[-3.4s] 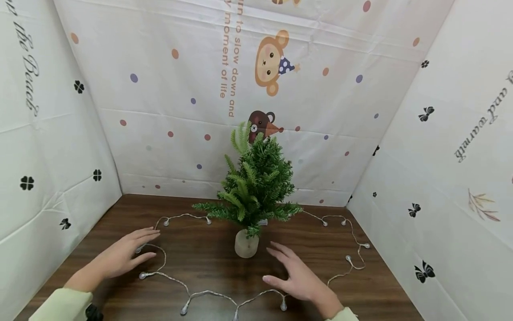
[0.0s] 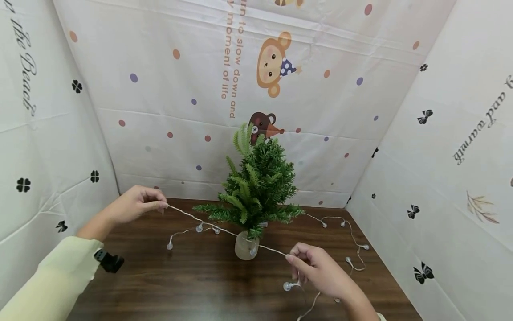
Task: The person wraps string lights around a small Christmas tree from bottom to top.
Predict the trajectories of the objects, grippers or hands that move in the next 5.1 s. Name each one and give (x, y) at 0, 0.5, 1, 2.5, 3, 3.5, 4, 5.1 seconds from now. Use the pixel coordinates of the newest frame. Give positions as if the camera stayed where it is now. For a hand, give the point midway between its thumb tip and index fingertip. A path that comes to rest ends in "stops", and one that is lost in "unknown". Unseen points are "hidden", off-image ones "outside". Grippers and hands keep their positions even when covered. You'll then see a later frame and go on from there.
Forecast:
white string lights with globe bulbs: (259, 246) (267, 242) (284, 233) (320, 214) (322, 203) (324, 196) (312, 194) (289, 206)
left hand: (164, 208) (169, 186) (185, 161) (230, 230) (235, 238) (242, 235) (243, 232) (231, 215)
right hand: (291, 265) (308, 267) (337, 259) (415, 206) (400, 176) (386, 161) (368, 145) (329, 145)

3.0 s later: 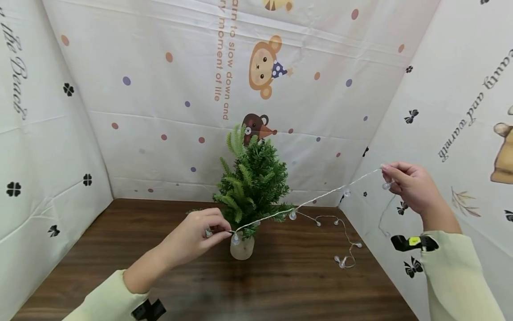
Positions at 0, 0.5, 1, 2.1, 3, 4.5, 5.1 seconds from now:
white string lights with globe bulbs: (313, 200) (314, 193) (303, 192) (282, 205) (309, 169) (305, 171) (304, 169)
left hand: (230, 237) (237, 234) (238, 231) (225, 214) (309, 154) (309, 148) (309, 147)
right hand: (388, 174) (375, 159) (357, 145) (320, 145) (326, 137) (358, 186) (382, 203)

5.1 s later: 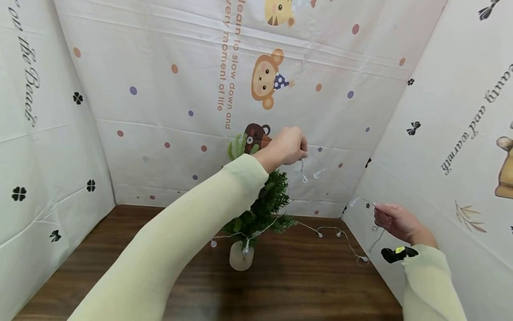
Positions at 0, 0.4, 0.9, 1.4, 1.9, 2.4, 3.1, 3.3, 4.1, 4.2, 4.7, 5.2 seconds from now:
white string lights with globe bulbs: (305, 178) (309, 184) (309, 183) (319, 149) (289, 140) (259, 123) (261, 120) (261, 123) (266, 131) (267, 131) (266, 132) (265, 125)
left hand: (310, 157) (315, 164) (306, 155) (288, 137) (241, 115) (244, 120) (260, 122) (256, 121) (246, 124) (243, 125) (234, 126) (222, 118)
right hand: (385, 214) (393, 178) (382, 135) (337, 123) (308, 117) (276, 116) (263, 110) (268, 119) (289, 134) (291, 137) (304, 141) (310, 134)

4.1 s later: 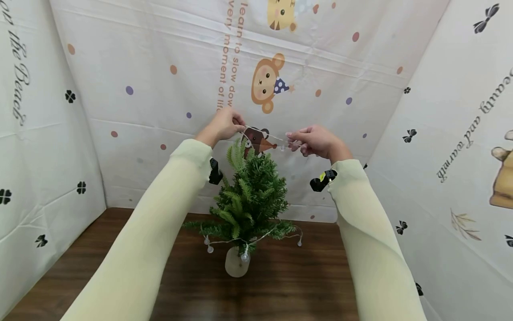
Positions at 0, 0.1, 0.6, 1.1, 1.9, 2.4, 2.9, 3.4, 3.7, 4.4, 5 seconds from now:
white string lights with globe bulbs: (266, 135) (267, 134) (266, 136) (265, 129) (265, 136) (270, 127) (267, 125) (265, 131) (266, 142) (259, 171) (263, 190)
left hand: (245, 128) (243, 128) (233, 129) (221, 121) (210, 123) (204, 122) (197, 128) (190, 141) (187, 150) (187, 166) (186, 182)
right hand: (289, 139) (291, 141) (304, 146) (310, 139) (320, 142) (340, 130) (336, 118) (333, 124) (333, 138) (335, 169) (342, 199)

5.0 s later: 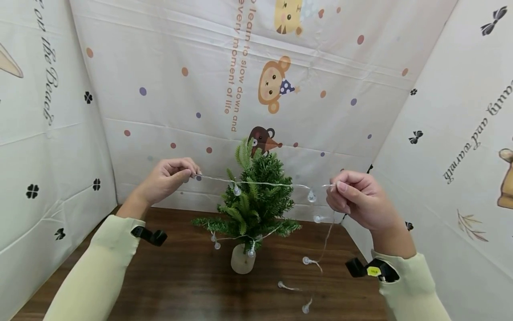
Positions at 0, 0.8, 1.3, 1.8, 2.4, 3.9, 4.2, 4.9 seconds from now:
white string lights with globe bulbs: (265, 184) (268, 216) (281, 207) (285, 207) (287, 207) (282, 216) stops
left hand: (194, 175) (221, 202) (232, 211) (240, 181) (308, 170) (314, 168) (313, 164) (313, 159)
right hand: (338, 193) (358, 201) (366, 187) (358, 176) (335, 166) (366, 204) (374, 202) (386, 208)

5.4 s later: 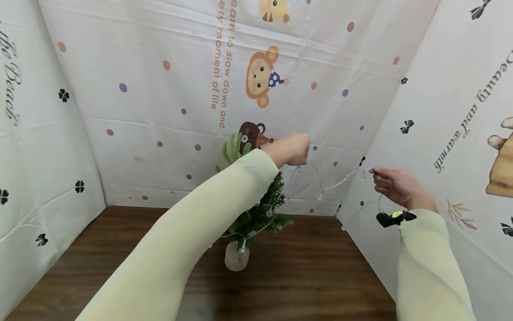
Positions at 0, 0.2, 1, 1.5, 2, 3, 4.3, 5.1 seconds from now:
left hand: (308, 164) (304, 160) (263, 113) (245, 111) (239, 112) (238, 118) (223, 127) (209, 130)
right hand: (376, 173) (371, 152) (337, 85) (310, 61) (278, 70) (259, 105) (282, 124) (306, 122)

